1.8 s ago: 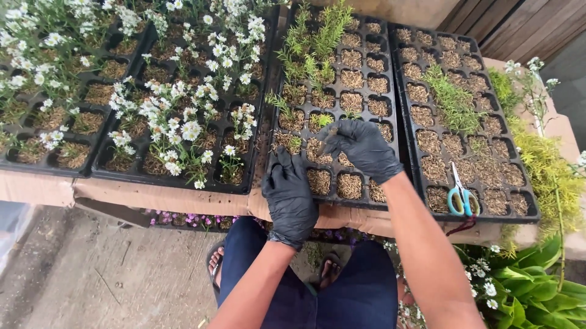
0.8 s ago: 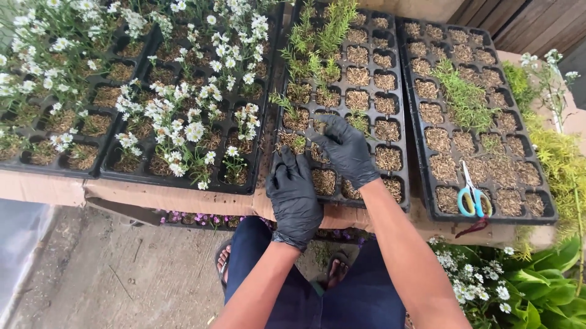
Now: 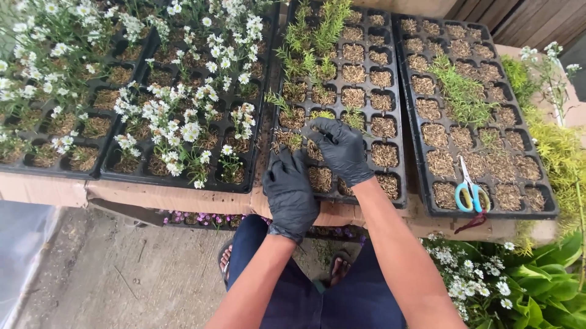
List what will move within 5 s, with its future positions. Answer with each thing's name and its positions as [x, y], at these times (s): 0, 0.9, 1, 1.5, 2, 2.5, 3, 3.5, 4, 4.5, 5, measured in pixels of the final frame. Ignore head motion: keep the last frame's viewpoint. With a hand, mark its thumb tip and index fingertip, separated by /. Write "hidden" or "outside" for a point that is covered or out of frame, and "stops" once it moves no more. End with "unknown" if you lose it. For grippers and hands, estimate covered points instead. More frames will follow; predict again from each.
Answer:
short brown wooden stick: [313, 131] [321, 135] [322, 134] [322, 133] [317, 133] [317, 133] [323, 137] [327, 135] [337, 136] [338, 139] [410, 148]
left hand: [320, 194]/[304, 153] [307, 191]/[293, 146] [307, 191]/[293, 146] [314, 207]/[291, 147] [307, 204]/[292, 153] [312, 204]/[293, 150] [310, 207]/[292, 151] [309, 206]/[291, 147] [306, 188]/[291, 144] [309, 178]/[289, 147] [306, 201]/[290, 147]
right hand: [301, 128]/[307, 119] [305, 129]/[311, 120] [304, 128]/[311, 118] [305, 133]/[308, 123] [302, 127]/[302, 116] [302, 128]/[302, 120] [312, 131]/[311, 129] [314, 130]/[314, 127] [319, 129]/[320, 125] [334, 126]/[335, 121] [526, 139]/[529, 156]

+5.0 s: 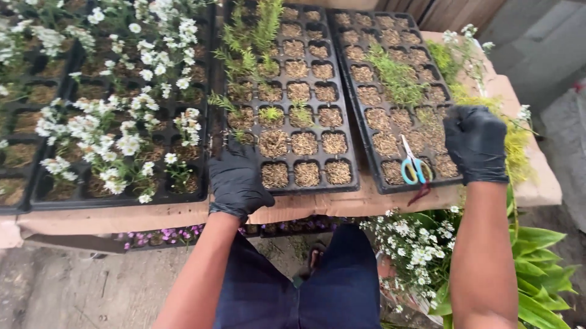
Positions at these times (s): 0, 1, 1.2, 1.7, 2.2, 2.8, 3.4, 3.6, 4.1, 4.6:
short brown wooden stick: [348, 132] [434, 134] [419, 132] [445, 145] stops
small green plant cutting: [301, 114] [301, 114] [301, 114] [299, 115] [290, 117] [277, 129] [270, 130] [267, 135] stops
left hand: [268, 199]/[242, 147] [268, 199]/[244, 145] [266, 196]/[244, 146] [264, 196]/[244, 148] [260, 190]/[244, 146] [260, 189]/[244, 148] [254, 181]/[243, 148] [254, 180]/[240, 147] [255, 182]/[242, 149] [258, 189]/[243, 147]
right hand: [450, 112]/[454, 127] [424, 130]/[425, 125] [407, 122]/[407, 122] [308, 132]/[311, 129] [278, 132]/[291, 129] [276, 141]/[286, 141] [276, 153]/[278, 140] [280, 153]/[277, 143] [284, 149]/[279, 145] [285, 144]/[282, 138]

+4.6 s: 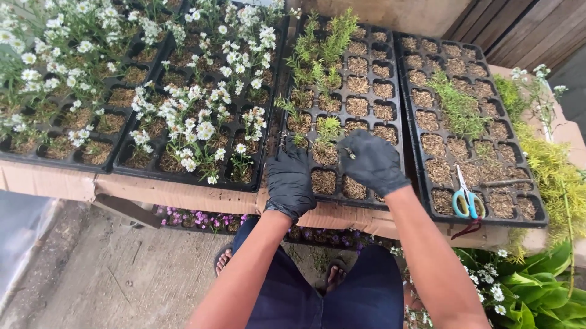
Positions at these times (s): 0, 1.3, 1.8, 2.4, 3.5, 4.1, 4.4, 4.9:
left hand: [305, 192]/[299, 150] [304, 179]/[303, 152] [314, 169]/[298, 145] [314, 192]/[301, 151] [304, 187]/[300, 153] [306, 187]/[301, 150] [308, 193]/[300, 151] [313, 167]/[292, 144]
right hand: [339, 154]/[337, 148] [305, 151]/[296, 125] [329, 124]/[317, 108] [319, 151]/[316, 138] [336, 167]/[336, 152] [337, 179]/[329, 163] [331, 157]/[330, 135] [318, 167]/[316, 141]

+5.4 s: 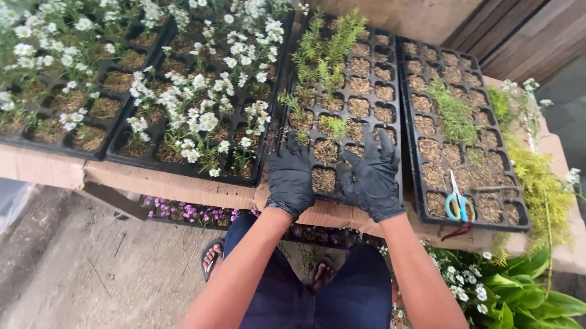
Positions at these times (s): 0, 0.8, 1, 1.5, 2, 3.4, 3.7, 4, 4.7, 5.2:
blue-handled scissors with red cord: [456, 198] [456, 198] [456, 198] [456, 198] [456, 198] [456, 198] [456, 198] [459, 200] [515, 195] [463, 187]
left hand: [302, 192]/[300, 150] [300, 182]/[299, 150] [302, 182]/[302, 148] [304, 190]/[299, 150] [307, 189]/[300, 149] [318, 209]/[311, 175] [317, 256]/[303, 213] [310, 279]/[301, 237] [301, 289]/[294, 255] [310, 292]/[298, 261]
right hand: [348, 172]/[342, 151] [331, 171]/[327, 151] [333, 173]/[327, 151] [335, 178]/[326, 155] [334, 185]/[324, 158] [315, 180]/[322, 154] [447, 172]/[444, 165] [467, 193]/[466, 190] [489, 193]/[506, 194] [452, 189]/[462, 184]

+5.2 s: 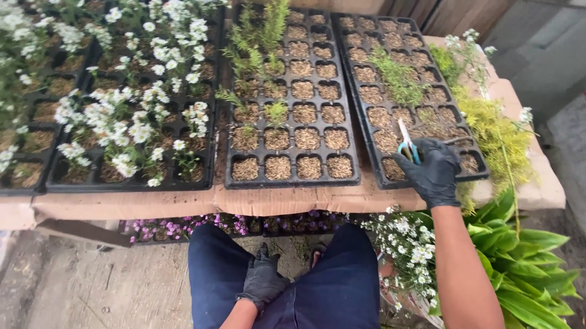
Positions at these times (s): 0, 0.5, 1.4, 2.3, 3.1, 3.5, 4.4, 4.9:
short brown wooden stick: [458, 140] [439, 143] [282, 158] [233, 150] [242, 151] [232, 165] [224, 159] [222, 161]
left hand: [295, 279]/[280, 252] [288, 263]/[286, 244] [278, 185]/[236, 147] [282, 180]/[230, 149] [278, 182]/[222, 152] [275, 178]/[218, 153] [277, 173]/[224, 149] [280, 182]/[226, 153]
right hand: [403, 150]/[413, 143] [446, 148]/[442, 143] [294, 158]/[293, 150] [242, 155]/[241, 157] [243, 151]/[244, 151] [238, 159]/[241, 147] [232, 146]/[230, 149] [234, 145]/[228, 133]

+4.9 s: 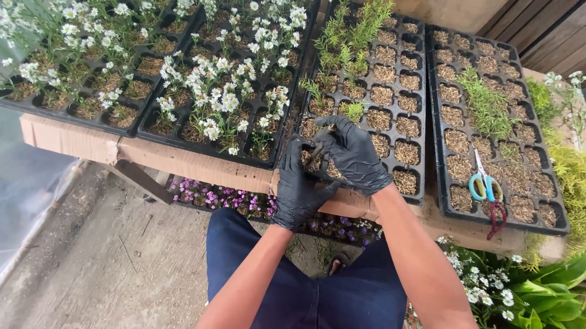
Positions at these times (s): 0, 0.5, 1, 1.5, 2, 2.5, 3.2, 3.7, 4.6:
left hand: [341, 181]/[299, 139] [341, 181]/[305, 137] [341, 180]/[303, 139] [340, 186]/[306, 146] [336, 185]/[303, 148] [345, 178]/[300, 141] [343, 167]/[295, 137] [342, 167]/[295, 137] [343, 173]/[296, 139]
right hand: [316, 133]/[314, 120] [313, 138]/[311, 120] [311, 142]/[310, 136] [316, 141]/[312, 134] [304, 150]/[303, 144] [310, 140]/[304, 136] [305, 140]/[304, 131] [300, 142]/[300, 132] [307, 145]/[305, 136]

